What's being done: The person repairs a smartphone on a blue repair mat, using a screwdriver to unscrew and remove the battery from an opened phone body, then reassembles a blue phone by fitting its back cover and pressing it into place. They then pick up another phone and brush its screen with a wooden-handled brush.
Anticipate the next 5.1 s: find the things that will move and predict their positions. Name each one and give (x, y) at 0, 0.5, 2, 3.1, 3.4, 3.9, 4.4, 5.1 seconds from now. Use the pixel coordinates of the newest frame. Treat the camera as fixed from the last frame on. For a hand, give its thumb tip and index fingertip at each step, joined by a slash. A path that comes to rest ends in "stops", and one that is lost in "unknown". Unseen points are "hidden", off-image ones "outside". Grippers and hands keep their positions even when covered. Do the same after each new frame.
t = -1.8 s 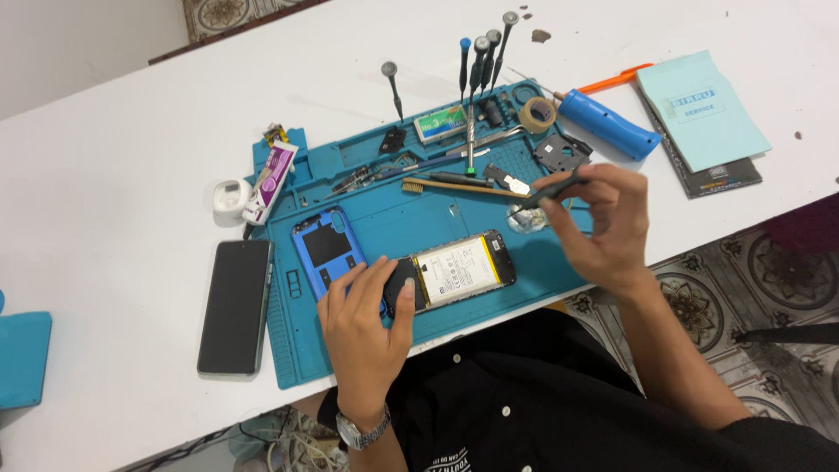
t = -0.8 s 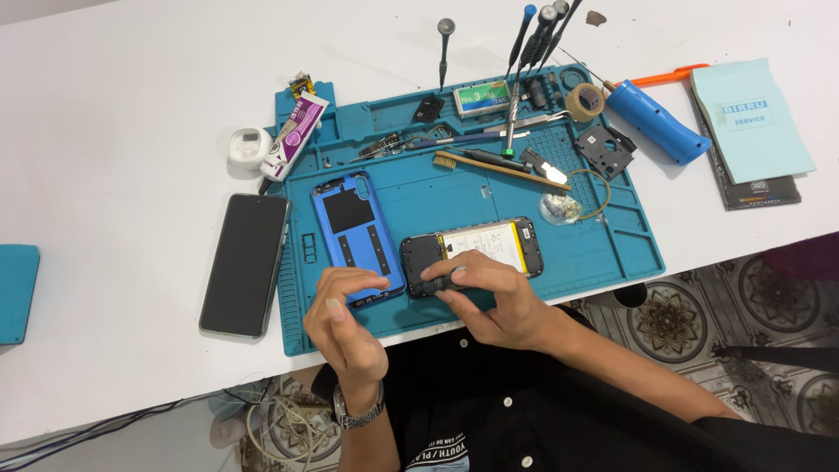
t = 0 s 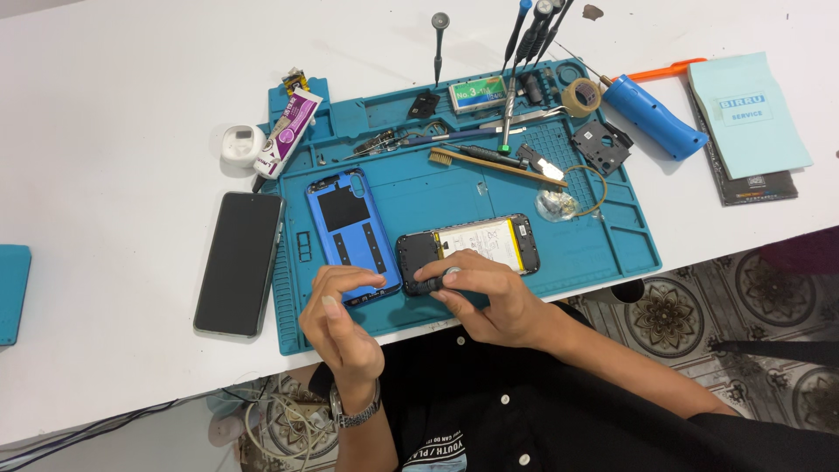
left hand: (332, 295)/(377, 282) (333, 294)/(375, 282) (338, 293)/(378, 282) (337, 291)/(377, 280) (338, 290)/(377, 279) (348, 284)/(380, 274) (384, 263)/(399, 268) (390, 265)/(398, 266)
right hand: (439, 297)/(443, 270) (437, 293)/(447, 265) (440, 295)/(445, 267) (434, 303)/(425, 289) (427, 307)/(414, 286) (425, 311)/(416, 290) (426, 306)/(422, 289) (428, 304)/(438, 281)

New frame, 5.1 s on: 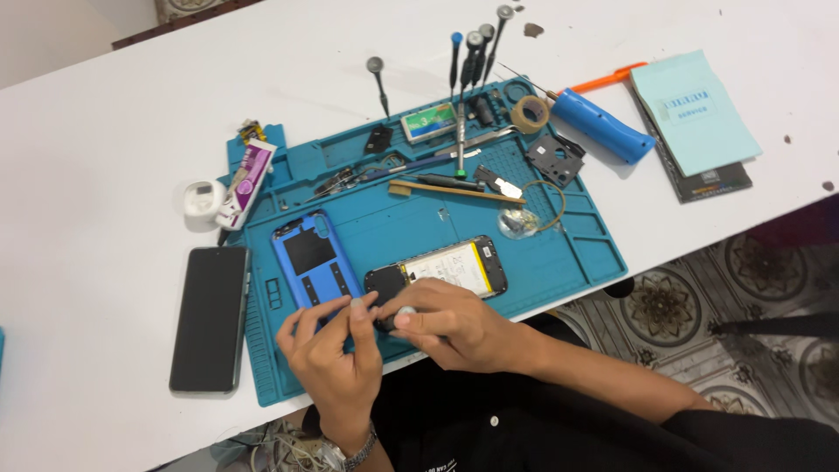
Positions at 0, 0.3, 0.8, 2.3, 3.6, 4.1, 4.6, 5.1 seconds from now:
dark precision screwdriver: (397, 320) (502, 229) (538, 189) (463, 279) (462, 281) (456, 282) (410, 266) (399, 261)
left hand: (361, 301)/(372, 299) (364, 305)/(370, 303) (390, 306)/(381, 295) (430, 303)/(421, 304) (430, 303)/(420, 302) (447, 343)/(393, 309) (424, 323)/(367, 292) (441, 328)/(382, 295)
right hand: (402, 336)/(403, 316) (491, 247)/(522, 224) (528, 204)/(559, 173) (464, 292)/(494, 254) (461, 295)/(489, 258) (463, 294)/(486, 256) (421, 279)/(422, 253) (414, 269)/(397, 233)

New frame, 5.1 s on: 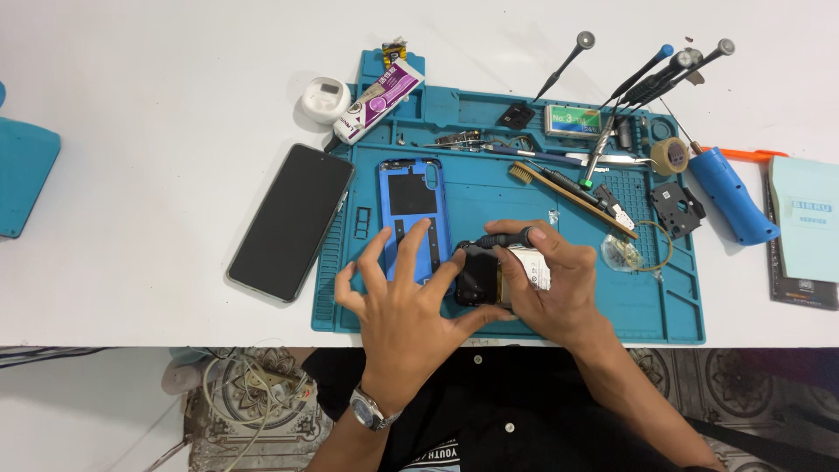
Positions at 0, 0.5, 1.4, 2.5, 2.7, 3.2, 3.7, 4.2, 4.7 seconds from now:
dark precision screwdriver: (501, 240) (500, 239) (551, 234) hidden hidden (703, 250) (680, 248) (603, 254) (603, 254)
opened smartphone body: (519, 274) (519, 274) (519, 274) (519, 274) (519, 274) (519, 274) (519, 274) (519, 269) (506, 261)
left hand: (509, 319)/(452, 265) (499, 315)/(442, 273) (408, 302)/(418, 211) (441, 271)/(439, 264) (449, 265)/(445, 256) (451, 262)/(443, 258) (485, 274)/(466, 257) (508, 290)/(486, 257) (433, 231)/(388, 200)
right hand: (501, 253)/(525, 212) (488, 261)/(507, 230) (445, 248)/(469, 219) (448, 241)/(456, 227) (444, 235)/(458, 224) (575, 235)/(589, 199) (590, 235)/(625, 190) (548, 266)/(566, 228) (506, 302)/(534, 236)

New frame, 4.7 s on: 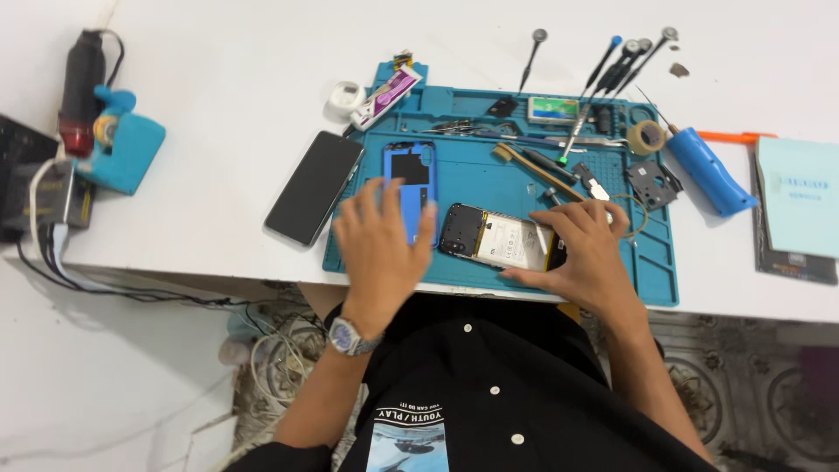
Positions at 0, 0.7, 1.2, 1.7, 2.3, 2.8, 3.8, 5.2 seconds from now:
opened smartphone body: (503, 241) (528, 237) (561, 216) (712, 149) (680, 189) (588, 228) (472, 192) (491, 213)
blue phone back cover: (410, 190) (417, 197) (441, 184) (357, 175) (342, 179) (441, 209) (430, 203) (473, 211)
left hand: (435, 211)/(399, 185) (401, 209)/(385, 194) (430, 213)/(428, 180) (362, 204)/(347, 173) (329, 194)/(336, 161) (407, 204)/(448, 179) (417, 205)/(454, 185) (434, 213)/(451, 202)
right hand: (506, 282)/(533, 222) (521, 281)/(545, 223) (591, 220)/(517, 226) (731, 178)/(669, 153) (702, 181)/(663, 216) (586, 258)/(529, 243) (461, 230)/(473, 198) (514, 226)/(498, 214)

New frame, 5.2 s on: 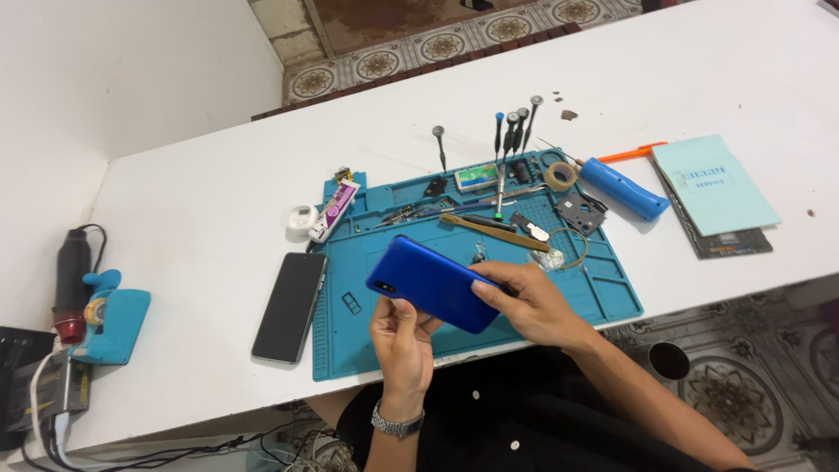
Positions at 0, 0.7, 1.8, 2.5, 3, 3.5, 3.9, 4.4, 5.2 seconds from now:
opened smartphone body: (438, 287) (462, 318) (442, 300) (435, 303) (432, 267) (425, 266) (423, 261) (437, 273) (449, 265)
blue phone back cover: (437, 285) (462, 314) (442, 299) (434, 295) (428, 275) (423, 256) (428, 257) (434, 259) (448, 254)
left hand: (402, 297)/(416, 282) (412, 303)/(404, 288) (411, 302)/(407, 291) (386, 299)/(381, 290) (377, 293)/(382, 266) (374, 290)/(377, 267) (372, 284)/(377, 264) (431, 298)/(401, 265) (424, 289)/(411, 263)
right hand: (473, 287)/(459, 280) (477, 294)/(454, 311) (493, 299)/(478, 290) (475, 314)/(466, 288) (488, 276)/(470, 249) (475, 277)/(456, 266) (471, 272)/(456, 263) (463, 291)/(466, 247) (504, 253)/(478, 250)

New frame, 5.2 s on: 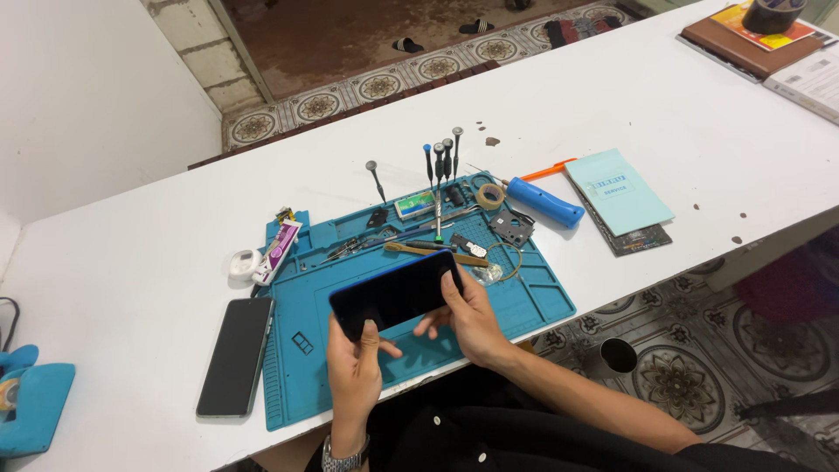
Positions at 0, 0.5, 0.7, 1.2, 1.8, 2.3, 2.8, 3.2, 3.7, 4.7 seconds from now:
opened smartphone body: (397, 294) (416, 288) (419, 282) (424, 260) (433, 261) (419, 276) (414, 284) (410, 286) (406, 289) (389, 305)
blue phone back cover: (395, 283) hidden hidden hidden (421, 270) (409, 286) (405, 292) (400, 292) (400, 289) (395, 298)
black SIM card tray: (302, 342) (302, 342) (302, 342) (327, 342) (362, 342) (365, 314) (353, 307) (342, 305) (339, 304) hidden
left hand: (375, 321)/(360, 297) (376, 339)/(339, 311) (324, 345)/(289, 329) (319, 334)/(307, 339) (370, 345)/(355, 352) (353, 319)/(355, 331) (338, 315)/(348, 324) (330, 312)/(342, 320) (325, 309)/(337, 320) (321, 309)/(336, 323)
right hand: (447, 276)/(423, 276) (462, 261)/(438, 271) (469, 258)/(444, 270) (467, 264)/(447, 275) (455, 299)/(448, 305) (449, 311)/(437, 307) (439, 324)/(423, 300) (434, 331)/(416, 309) (426, 337)/(413, 316) (409, 349)/(406, 323)

